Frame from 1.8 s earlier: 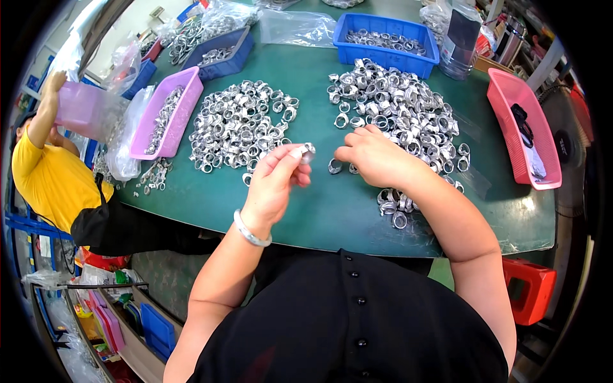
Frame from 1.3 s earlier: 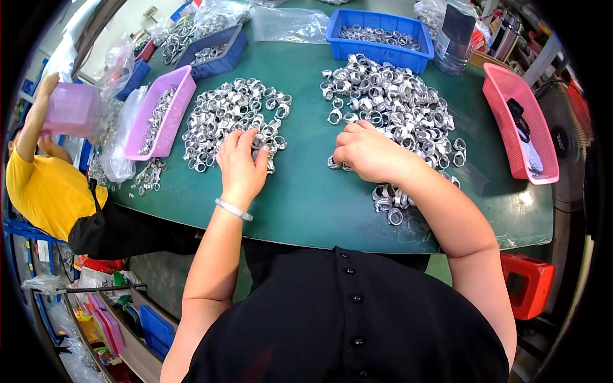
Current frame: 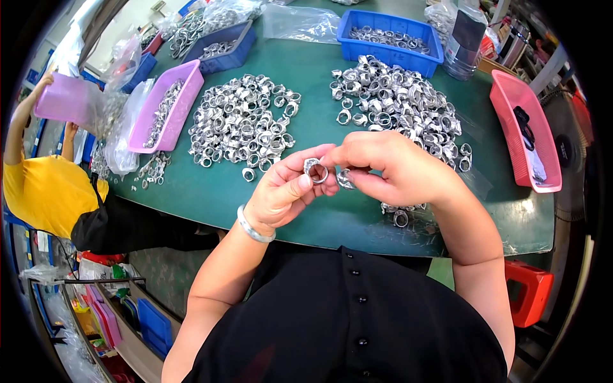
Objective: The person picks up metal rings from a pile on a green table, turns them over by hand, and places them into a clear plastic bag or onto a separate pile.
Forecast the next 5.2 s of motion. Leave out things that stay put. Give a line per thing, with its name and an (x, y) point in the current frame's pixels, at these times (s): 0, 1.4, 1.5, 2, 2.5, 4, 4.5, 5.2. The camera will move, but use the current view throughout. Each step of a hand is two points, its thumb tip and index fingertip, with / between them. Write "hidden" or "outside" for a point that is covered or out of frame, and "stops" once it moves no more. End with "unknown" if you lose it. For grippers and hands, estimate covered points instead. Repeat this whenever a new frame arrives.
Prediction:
silver metal ring: (316, 171) (317, 159) (317, 159) (319, 159) hidden hidden hidden hidden
silver metal ring: (346, 179) (355, 179) (355, 179) (353, 181) (349, 149) (331, 158) (326, 151) (333, 157)
left hand: (305, 178)/(328, 146) (325, 172)/(311, 149) (325, 171)/(312, 148) (325, 170)/(313, 149) (258, 131)/(249, 121) (335, 172)/(329, 145) (326, 169)/(322, 139) (323, 171)/(321, 147)
right hand: (354, 175)/(331, 165) (364, 176)/(338, 156) (364, 177)/(338, 157) (362, 180)/(339, 161) (355, 153)/(340, 130) (350, 162)/(332, 129) (353, 156)/(343, 131) (352, 156)/(350, 147)

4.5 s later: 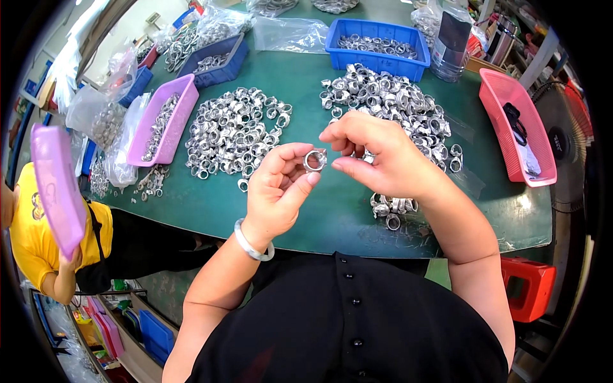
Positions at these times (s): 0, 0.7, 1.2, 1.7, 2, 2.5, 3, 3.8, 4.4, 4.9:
silver metal ring: hidden hidden (357, 159) (355, 160) (349, 165) (333, 169) (325, 172) stops
left hand: (316, 177)/(310, 149) (314, 179)/(310, 157) (309, 180)/(303, 162) (262, 147)/(256, 135) (303, 164)/(298, 150) (337, 178)/(337, 170) (329, 184)/(326, 160) (323, 180)/(322, 155) (327, 184)/(319, 157) (318, 184)/(313, 166)
right hand: (340, 163)/(329, 140) (340, 163)/(337, 155) (350, 141)/(343, 131) (367, 160)/(359, 152) (362, 161)/(353, 155) (355, 167)/(352, 159) (366, 169)/(358, 166) (363, 169)/(350, 175) (362, 170)/(342, 169) (366, 168)/(338, 165)

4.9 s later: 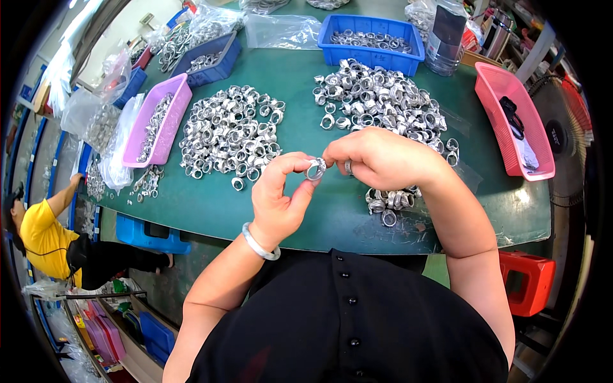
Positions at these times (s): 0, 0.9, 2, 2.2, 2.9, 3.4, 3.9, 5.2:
silver metal ring: (315, 169) (302, 164) hidden hidden hidden hidden hidden hidden
silver metal ring: (348, 167) (347, 167) (324, 151) (325, 154) (323, 152) (320, 151) (316, 154) (254, 126)
left hand: (312, 181)/(306, 163) (306, 177)/(290, 157) (323, 170)/(316, 138) (322, 167)/(318, 141) (319, 166)/(314, 141) (318, 168)/(308, 139) (318, 171)/(302, 131) (256, 134)/(245, 113)
right hand: (360, 164)/(332, 161) (356, 163)/(331, 160) (335, 159)/(323, 137) (336, 162)/(322, 138) (332, 162)/(321, 136) (333, 160)/(318, 135) (334, 160)/(309, 131) (362, 150)/(345, 151)

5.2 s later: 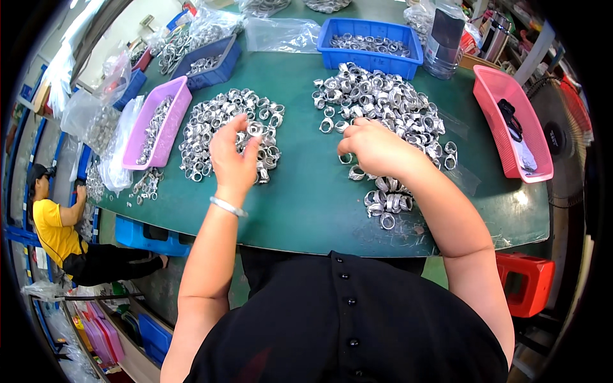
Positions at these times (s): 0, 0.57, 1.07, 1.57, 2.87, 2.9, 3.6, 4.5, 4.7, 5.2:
silver metal ring: (346, 158) (346, 158) (323, 158) (318, 161) (302, 156) (301, 156) (302, 158) (238, 131) hidden hidden
silver metal ring: (356, 173) (356, 173) (356, 173) (356, 173) (356, 173) (356, 173) (354, 178) (344, 179) (332, 170) (320, 160)
left hand: (256, 138)/(245, 117) (289, 161)/(285, 143) (318, 179)/(311, 155) (317, 174)/(311, 149) (288, 160)/(315, 153) (287, 160)/(314, 153) (291, 164)/(313, 152) (244, 135)/(241, 130) (244, 144)/(236, 133) (302, 149)/(323, 167)
right hand: (361, 153)/(344, 154) (357, 157)/(345, 155) (338, 169)/(333, 153) (332, 170)/(324, 150) (362, 181)/(352, 162) (362, 182)/(352, 164) (363, 180)/(358, 172) (356, 177)/(351, 169) (343, 173)/(335, 162) (330, 169)/(309, 134)

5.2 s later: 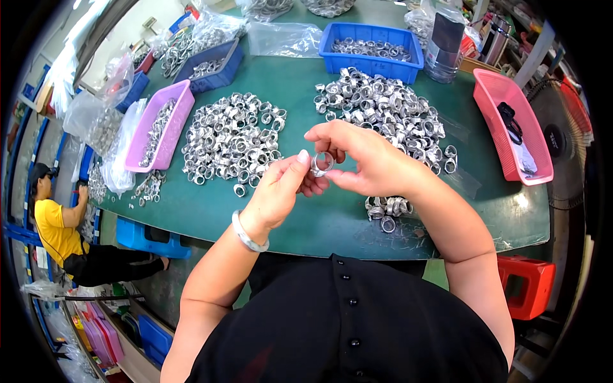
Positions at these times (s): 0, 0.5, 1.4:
left hand: (305, 153)/(325, 171) (294, 156)/(321, 170) (309, 183)/(308, 154)
right hand: (331, 172)/(312, 138) (332, 175)/(312, 137) (330, 172)/(327, 160)

